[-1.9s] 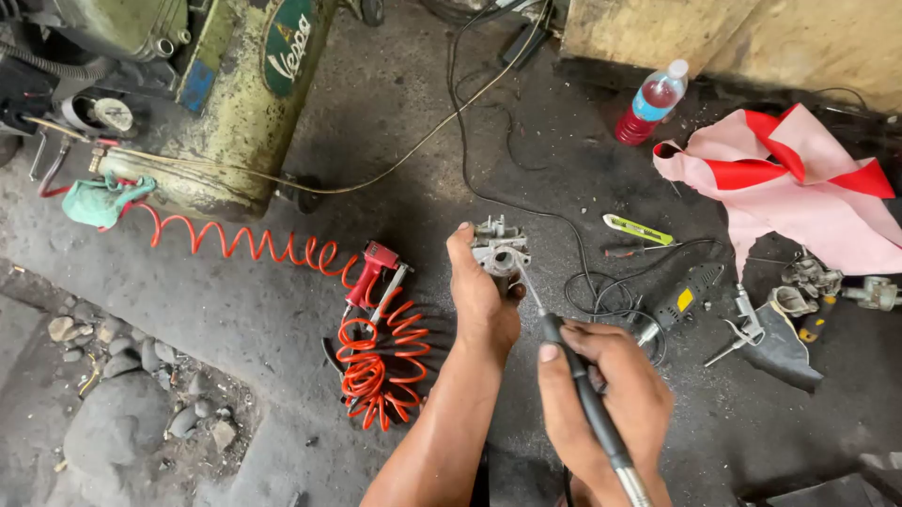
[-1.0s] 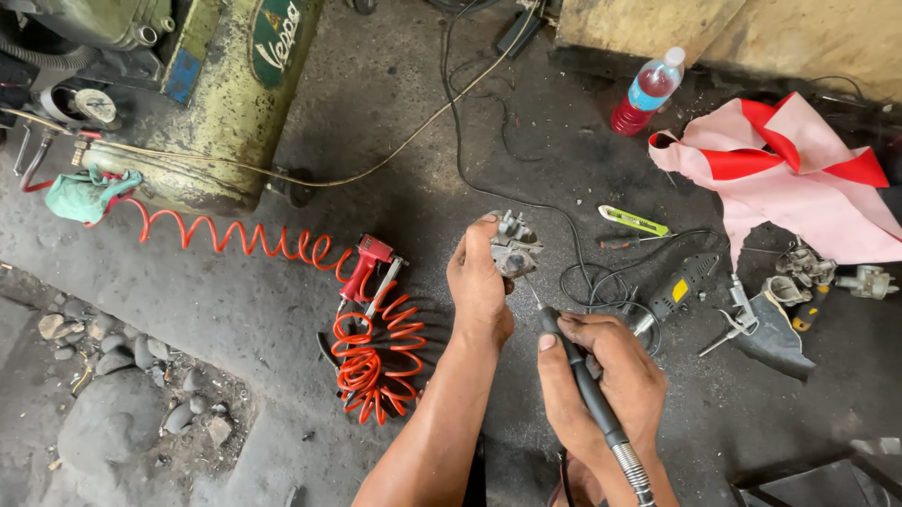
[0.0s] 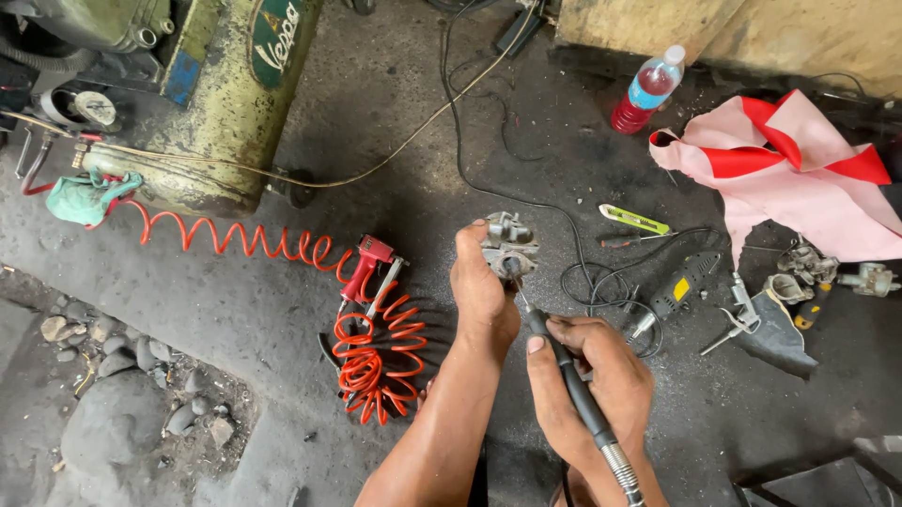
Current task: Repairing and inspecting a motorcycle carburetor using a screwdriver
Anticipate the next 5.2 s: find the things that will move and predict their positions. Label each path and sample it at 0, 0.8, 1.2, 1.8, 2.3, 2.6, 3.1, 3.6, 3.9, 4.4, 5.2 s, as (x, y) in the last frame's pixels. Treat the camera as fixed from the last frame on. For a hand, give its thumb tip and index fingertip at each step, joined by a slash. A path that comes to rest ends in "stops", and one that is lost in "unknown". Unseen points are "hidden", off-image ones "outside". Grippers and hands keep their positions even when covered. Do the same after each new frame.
black flex-shaft rotary tool handpiece: (572, 380) (557, 379) (554, 379) (550, 383) (565, 377) stops
left hand: (479, 229)/(491, 221) (470, 232)/(492, 235) (463, 233)/(489, 232) stops

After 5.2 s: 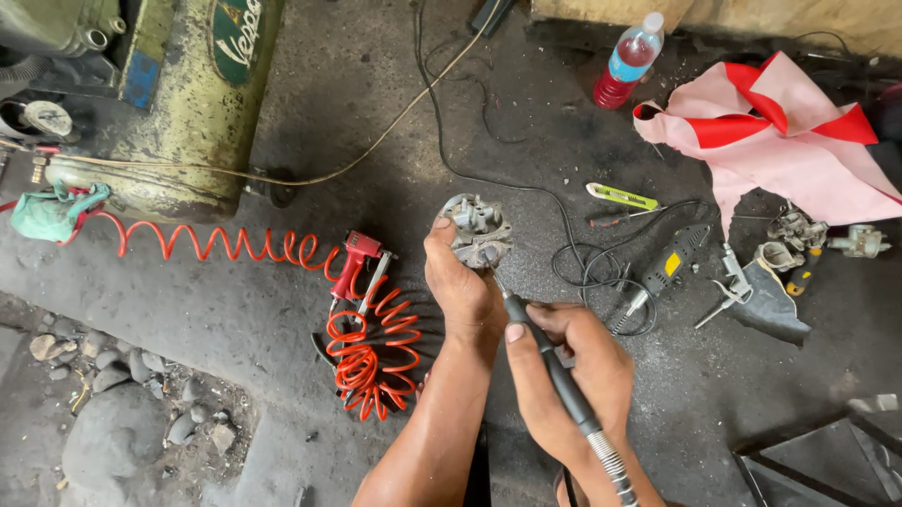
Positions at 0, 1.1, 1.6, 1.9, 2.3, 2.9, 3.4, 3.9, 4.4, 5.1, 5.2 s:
silver metal carburetor body: (476, 232) (489, 234) (489, 237) (490, 239) (494, 241) (479, 237) (500, 239) stops
black flex-shaft rotary tool handpiece: (554, 366) (568, 359) (568, 361) (564, 359) (557, 365) (598, 367) (574, 358) (576, 362) (580, 362) (567, 364) (562, 365)
left hand: (442, 226)/(459, 218) (467, 213)/(469, 206) (466, 211)/(476, 225) (465, 206)/(475, 234) (468, 203)/(462, 249) (444, 202)/(465, 231) (482, 206)/(484, 223) (479, 213)/(484, 217) (473, 216)/(479, 213) (469, 214)/(480, 227) (471, 215)/(482, 223)
right hand: (516, 330)/(529, 317) (531, 325)/(545, 316) (529, 329)/(542, 320) (524, 325)/(535, 316) (521, 332)/(534, 320) (559, 325)/(571, 318) (538, 324)/(549, 315) (539, 326)/(547, 320) (542, 324)/(550, 320) (533, 329)/(545, 321) (530, 329)/(543, 322)

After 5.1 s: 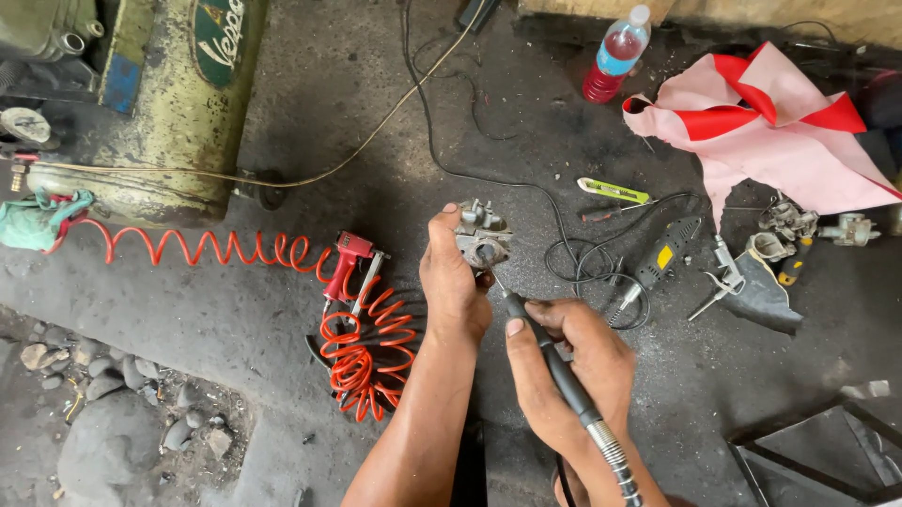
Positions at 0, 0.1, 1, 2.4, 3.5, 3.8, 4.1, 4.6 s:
silver metal carburetor body: (482, 235) (484, 237) (478, 235) (478, 234) (462, 233) (483, 236) stops
black flex-shaft rotary tool handpiece: (552, 359) (547, 360) (551, 361) (550, 362) (579, 363) (551, 358) stops
left hand: (452, 209)/(465, 222) (454, 210)/(466, 218) (445, 212)/(459, 213) (449, 213)/(460, 215) (427, 212)/(453, 224) (449, 215)/(470, 225) stops
right hand: (517, 325)/(530, 317) (515, 325)/(528, 317) (517, 323)/(526, 316) (514, 327)/(529, 317) (539, 325)/(544, 318) (520, 324)/(533, 319) stops

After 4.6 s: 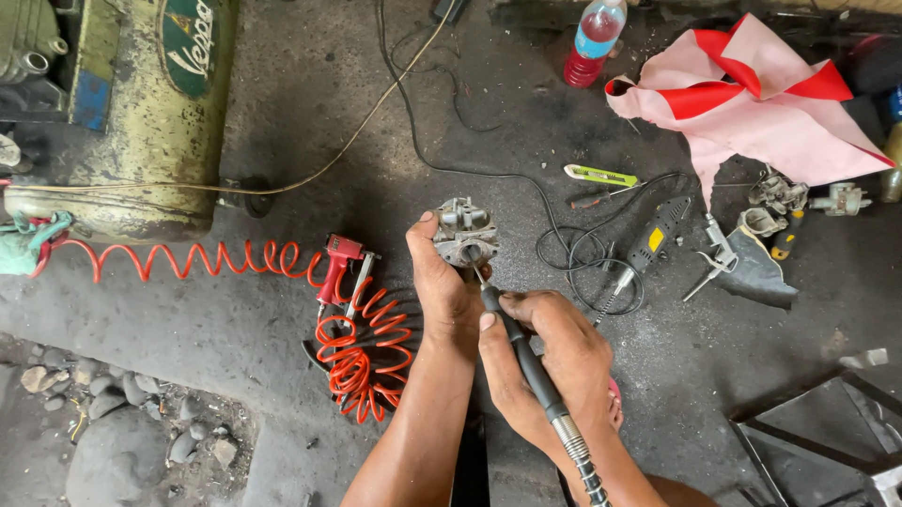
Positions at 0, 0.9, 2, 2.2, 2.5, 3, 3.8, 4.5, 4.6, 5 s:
silver metal carburetor body: (465, 234) (458, 233) (460, 231) (454, 229) (453, 230) (443, 229) (447, 240) stops
left hand: (427, 217)/(454, 223) (422, 216)/(447, 219) (421, 220)/(443, 225) (416, 217)/(439, 213) (415, 220)/(437, 218) (405, 218)/(431, 209) (414, 242)/(447, 229) (412, 245)/(441, 225) (409, 245)/(439, 225) (406, 244)/(430, 228)
right hand: (494, 318)/(507, 314) (496, 319)/(510, 310) (487, 324)/(504, 316) (497, 319)/(511, 310) (491, 321)/(505, 310) (499, 323)/(512, 307) (480, 321)/(494, 310) (478, 322)/(493, 310) (481, 319)/(492, 310) (473, 324)/(489, 312)

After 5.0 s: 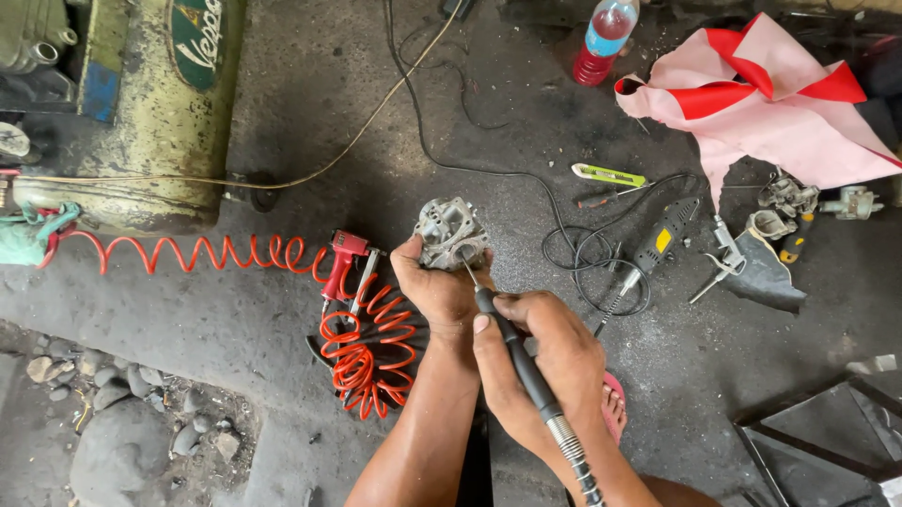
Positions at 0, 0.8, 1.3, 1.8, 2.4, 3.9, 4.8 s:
silver metal carburetor body: (450, 235) (443, 233) (437, 233) (435, 232) (435, 232) (450, 224) (465, 224)
black flex-shaft rotary tool handpiece: (519, 355) (516, 361) (514, 365) (519, 363) (517, 365) (595, 347) (552, 367)
left hand: (414, 240)/(438, 225) (409, 238)/(429, 220) (403, 239)/(423, 219) (401, 239)/(420, 218) (401, 239)/(422, 217) (412, 194)/(439, 217) (437, 222)/(439, 202)
right hand: (484, 322)/(499, 310) (481, 327)/(493, 314) (481, 332)/(498, 325) (480, 330)/(493, 317) (481, 332)/(495, 318) (559, 309)/(571, 298) (515, 332)/(526, 322)

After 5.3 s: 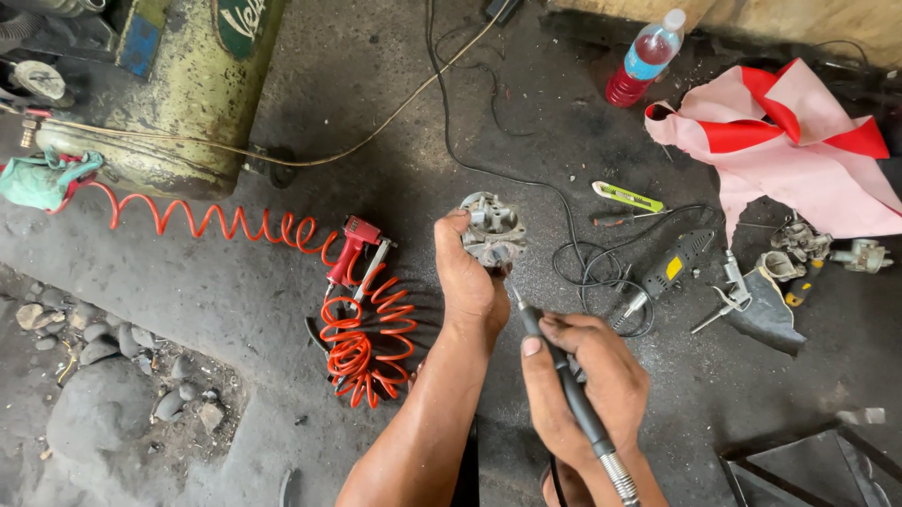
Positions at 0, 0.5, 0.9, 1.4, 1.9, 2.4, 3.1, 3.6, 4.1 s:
silver metal carburetor body: (492, 231) (487, 232) (487, 231) (487, 231) (488, 233) (487, 234) (478, 234) (483, 230) (703, 286)
black flex-shaft rotary tool handpiece: (568, 382) (570, 375) (574, 377) (562, 381) (562, 378) (563, 375) (562, 376) (568, 368) (767, 388)
left hand: (461, 219)/(472, 213) (457, 217)/(473, 219) (455, 217)/(472, 220) (453, 218)/(470, 221) (455, 221)/(473, 222) (454, 224)/(471, 223) (443, 229)/(465, 222) (454, 230)/(473, 218) (656, 274)/(656, 261)
right hand: (535, 342)/(544, 333) (536, 338)/(547, 327) (539, 339)/(549, 330) (529, 342)/(540, 331) (527, 341)/(539, 331) (529, 338)/(538, 329) (529, 338)/(539, 334) (541, 335)/(550, 325) (766, 378)/(755, 351)

